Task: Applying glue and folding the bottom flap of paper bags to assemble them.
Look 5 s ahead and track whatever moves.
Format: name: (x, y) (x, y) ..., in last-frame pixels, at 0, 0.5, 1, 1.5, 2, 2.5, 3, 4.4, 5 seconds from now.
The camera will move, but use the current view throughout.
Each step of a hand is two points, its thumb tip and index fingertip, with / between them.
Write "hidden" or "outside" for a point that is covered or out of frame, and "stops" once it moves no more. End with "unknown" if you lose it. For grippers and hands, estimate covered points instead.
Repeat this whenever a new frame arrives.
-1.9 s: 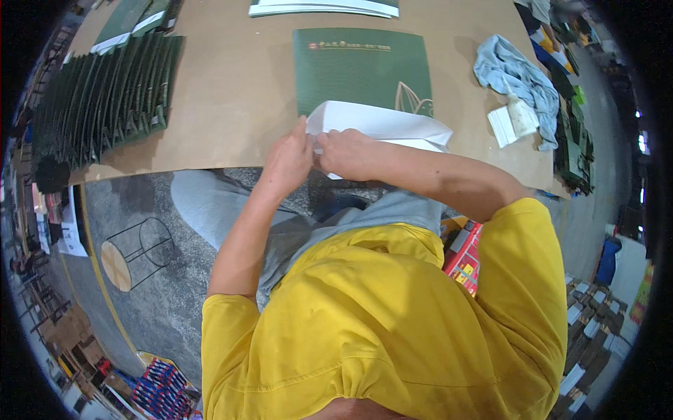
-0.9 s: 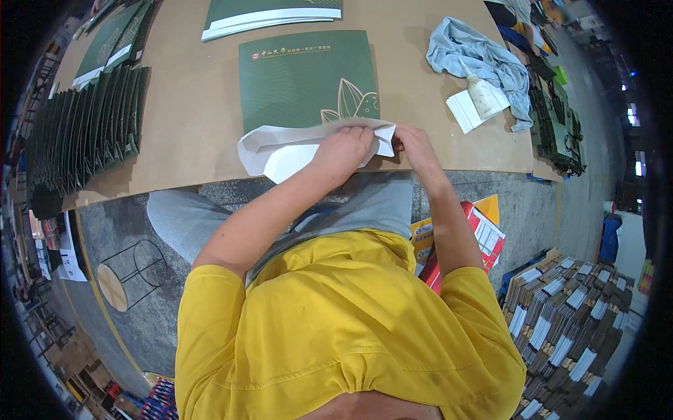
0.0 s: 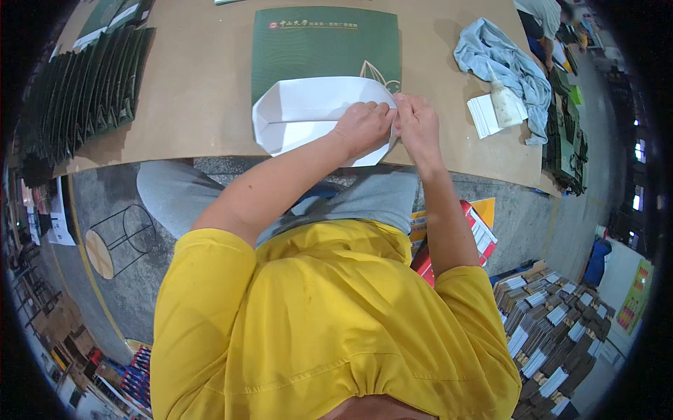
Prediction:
left hand: (390, 126)/(385, 119) (364, 82)/(367, 95) (322, 73)/(325, 86) (321, 67)/(326, 79) (293, 122)/(266, 89) (293, 121)/(271, 93) (268, 110)/(263, 96) (270, 111)/(269, 101) (306, 105)/(307, 96)
right hand: (401, 98)/(396, 102) (368, 115)/(376, 98) (352, 107)/(366, 84) (325, 110)/(358, 75) (325, 111)/(357, 78) (351, 108)/(368, 79) (389, 100)/(384, 89) (384, 108)/(377, 97) (364, 103)/(358, 92)

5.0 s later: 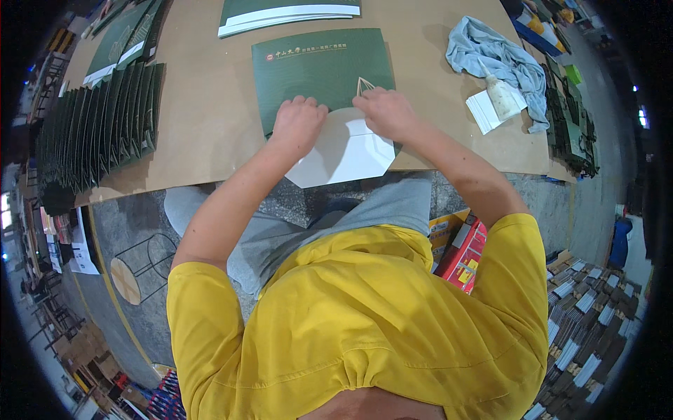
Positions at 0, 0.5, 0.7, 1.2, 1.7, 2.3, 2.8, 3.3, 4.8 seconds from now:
white plastic glue bottle: (500, 96) (500, 96) (500, 96) (500, 96) (500, 96) (500, 96) (500, 96) (498, 92) (296, 127)
left hand: (315, 125)/(314, 116) (321, 154)/(322, 133) (331, 174)/(318, 141) (308, 186)/(305, 146) (287, 180)/(291, 162) (291, 156)/(289, 147) (322, 143)/(317, 111) (267, 145)/(272, 130) (291, 126)/(289, 126)
right hand: (368, 117)/(361, 107) (365, 144)/(363, 130) (358, 175)/(364, 138) (385, 174)/(378, 138) (398, 176)/(388, 156) (388, 142)/(389, 134) (338, 146)/(340, 112) (480, 99)/(510, 88) (324, 126)/(315, 99)

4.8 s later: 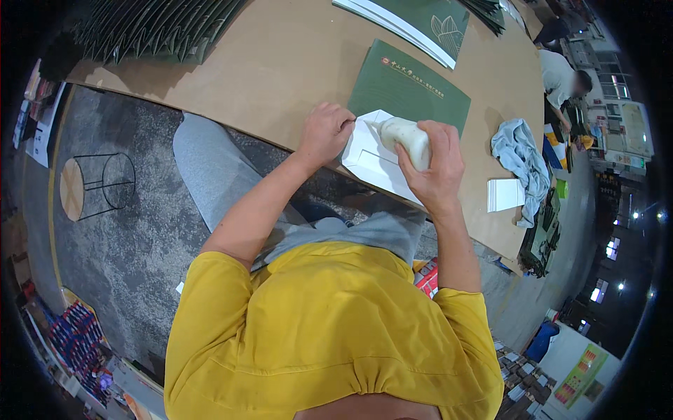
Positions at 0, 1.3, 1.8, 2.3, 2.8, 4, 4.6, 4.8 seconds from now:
green paper bag with gold print: (405, 110) (400, 119) (406, 119) (404, 116) (404, 117) (399, 121) stops
white plastic glue bottle: (406, 140) (475, 198) (469, 199) (395, 168) (402, 182) (449, 217) (467, 222) (461, 223)
left hand: (351, 123)/(349, 122) (339, 120)/(338, 115) (327, 149)/(340, 130) (327, 155)/(343, 135) (328, 156)/(343, 134) (318, 150)/(333, 130) stops
right hand: (403, 147)/(421, 124) (469, 200)/(492, 192) (477, 202)/(491, 187) (389, 172)/(410, 145) (395, 185)/(416, 161) (444, 217)/(463, 203) (464, 223)/(485, 212) (458, 223)/(479, 212)

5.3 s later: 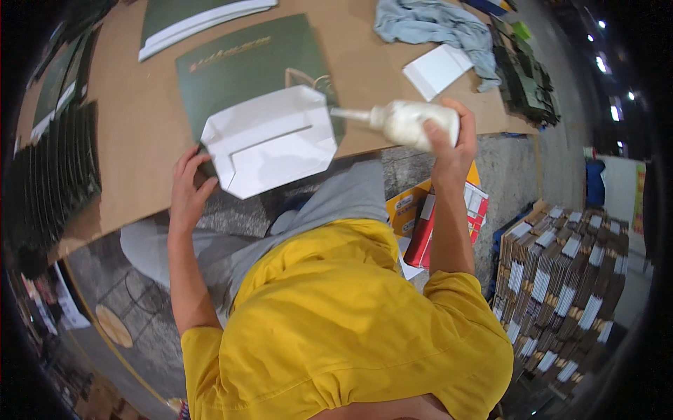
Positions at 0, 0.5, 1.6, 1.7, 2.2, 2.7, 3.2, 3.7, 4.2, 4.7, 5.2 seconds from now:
green paper bag with gold print: (261, 97) (261, 93) (257, 92) (255, 94) (252, 90) (256, 88) (267, 89) (143, 120) (99, 136) stops
white plastic glue bottle: (416, 124) (451, 63) (444, 62) stops
green paper bag with gold print: (202, 10) (202, 10) (202, 10) (202, 10) (202, 10) (202, 10) (202, 10) (202, 10) (202, 10) outside (209, 130)
left hand: (211, 181)/(205, 158) (211, 180)/(206, 157) (210, 163)/(212, 140) (211, 177)/(218, 152) (242, 169)/(226, 151) (245, 150)/(224, 144) (190, 129)/(176, 126) (90, 149)/(87, 149) (88, 156)/(84, 154) (113, 153)/(101, 143) (193, 86)/(188, 77)
right hand: (422, 122)/(440, 101) (455, 60)/(470, 66) (344, 120)/(330, 105) (349, 130)/(331, 114) (327, 136)/(331, 112) (318, 121)/(337, 97) (330, 113)/(348, 93) (197, 125)/(208, 85) (128, 117)/(137, 99) (246, 27)/(252, 22) (304, 173)/(299, 149)

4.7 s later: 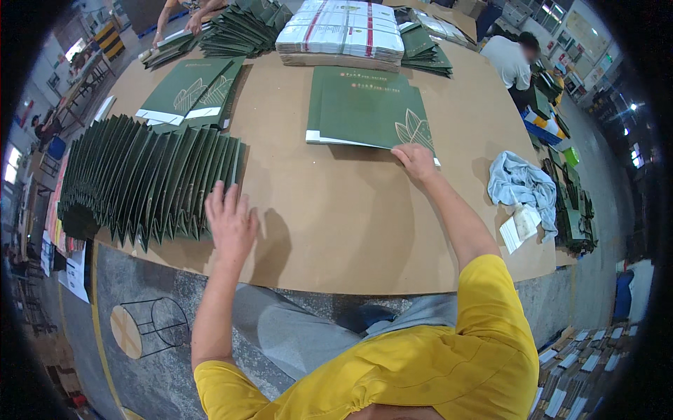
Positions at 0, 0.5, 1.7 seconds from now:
green paper bag with gold print: (373, 111) (396, 247) (425, 250)
left hand: (249, 211)/(242, 195) (342, 192)/(339, 181) (354, 163)/(356, 161)
right hand: (393, 156)/(396, 152) (413, 294)/(415, 275) (456, 251)/(469, 213)

